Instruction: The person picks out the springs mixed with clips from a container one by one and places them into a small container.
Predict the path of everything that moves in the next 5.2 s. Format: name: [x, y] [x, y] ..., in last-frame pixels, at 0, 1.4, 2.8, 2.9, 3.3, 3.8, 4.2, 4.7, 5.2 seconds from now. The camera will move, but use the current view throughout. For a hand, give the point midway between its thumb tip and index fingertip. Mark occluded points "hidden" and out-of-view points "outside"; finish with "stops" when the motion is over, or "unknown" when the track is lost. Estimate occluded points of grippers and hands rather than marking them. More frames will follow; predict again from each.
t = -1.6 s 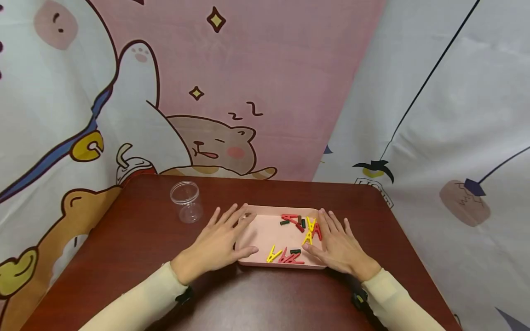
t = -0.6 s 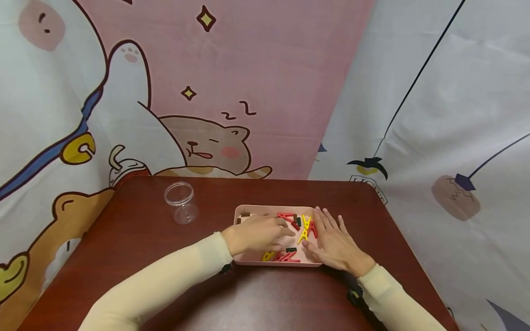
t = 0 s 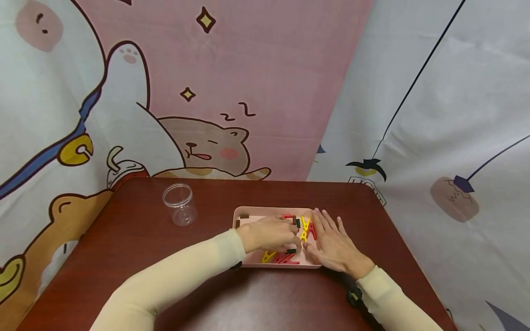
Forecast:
dark green spring: [291, 251] [285, 244] [254, 229] [252, 228] [243, 227] [231, 219] [221, 213] [210, 208] [200, 197]
left hand: [300, 251] [290, 247] [259, 232] [258, 232] [249, 229] [237, 222] [226, 216] [215, 210] [205, 199]

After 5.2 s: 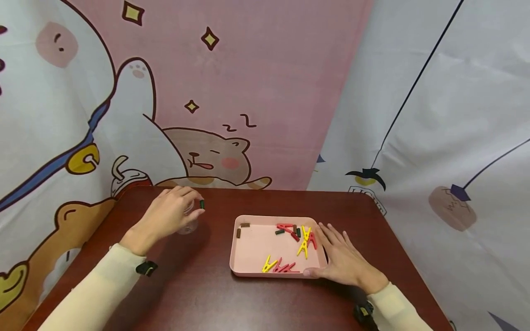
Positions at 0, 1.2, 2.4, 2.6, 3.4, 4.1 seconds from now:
dark green spring: [202, 204] [182, 199] [193, 216] stops
left hand: [207, 206] [187, 201] [193, 197] [195, 197] [214, 202] [233, 215]

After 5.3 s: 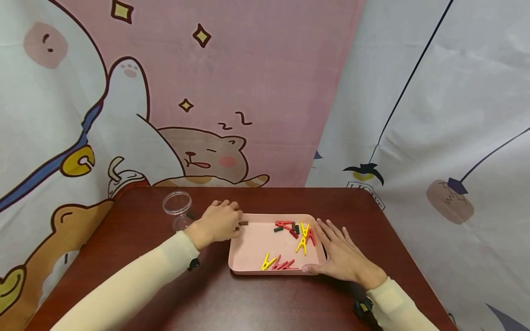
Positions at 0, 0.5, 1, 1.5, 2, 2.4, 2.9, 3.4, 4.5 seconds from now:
brown spring: [237, 229] [238, 229] hidden hidden hidden [238, 228] [237, 224] [232, 221] [206, 203]
left hand: [245, 227] [244, 229] [246, 229] [247, 229] [244, 230] [244, 229] [242, 227] [239, 222] [213, 205]

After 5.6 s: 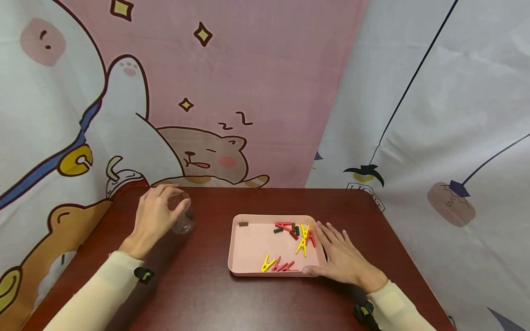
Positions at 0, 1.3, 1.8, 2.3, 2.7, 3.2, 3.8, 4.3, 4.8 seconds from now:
left hand: [188, 198] [181, 199] [183, 195] [187, 194] [197, 191] [214, 197] [233, 207] [245, 218] [250, 223]

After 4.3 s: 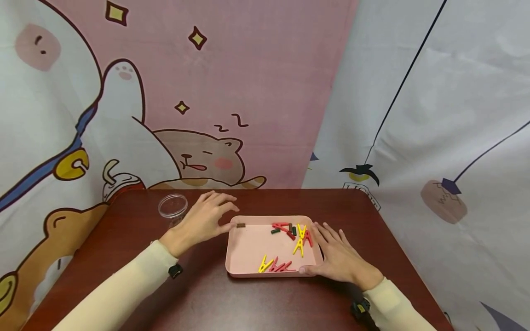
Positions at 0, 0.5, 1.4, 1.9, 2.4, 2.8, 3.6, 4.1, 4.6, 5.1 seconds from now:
brown spring: [241, 225] [241, 225] [242, 225] [241, 227] [239, 228] [238, 229] [240, 226] [236, 222] [230, 215] [219, 210]
left hand: [242, 219] [247, 224] [251, 228] [244, 229] [243, 229] [245, 228] [247, 229] [242, 226] [237, 216] [225, 211]

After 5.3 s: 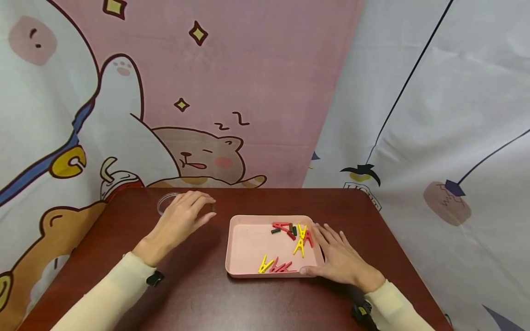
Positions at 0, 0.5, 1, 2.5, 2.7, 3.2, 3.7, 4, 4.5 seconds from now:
brown spring: [214, 208] [199, 203] [189, 200] [172, 199] [172, 200] hidden hidden hidden hidden
left hand: [220, 209] [204, 204] [194, 203] [178, 203] [178, 203] [180, 199] [182, 199] [187, 199] [206, 204]

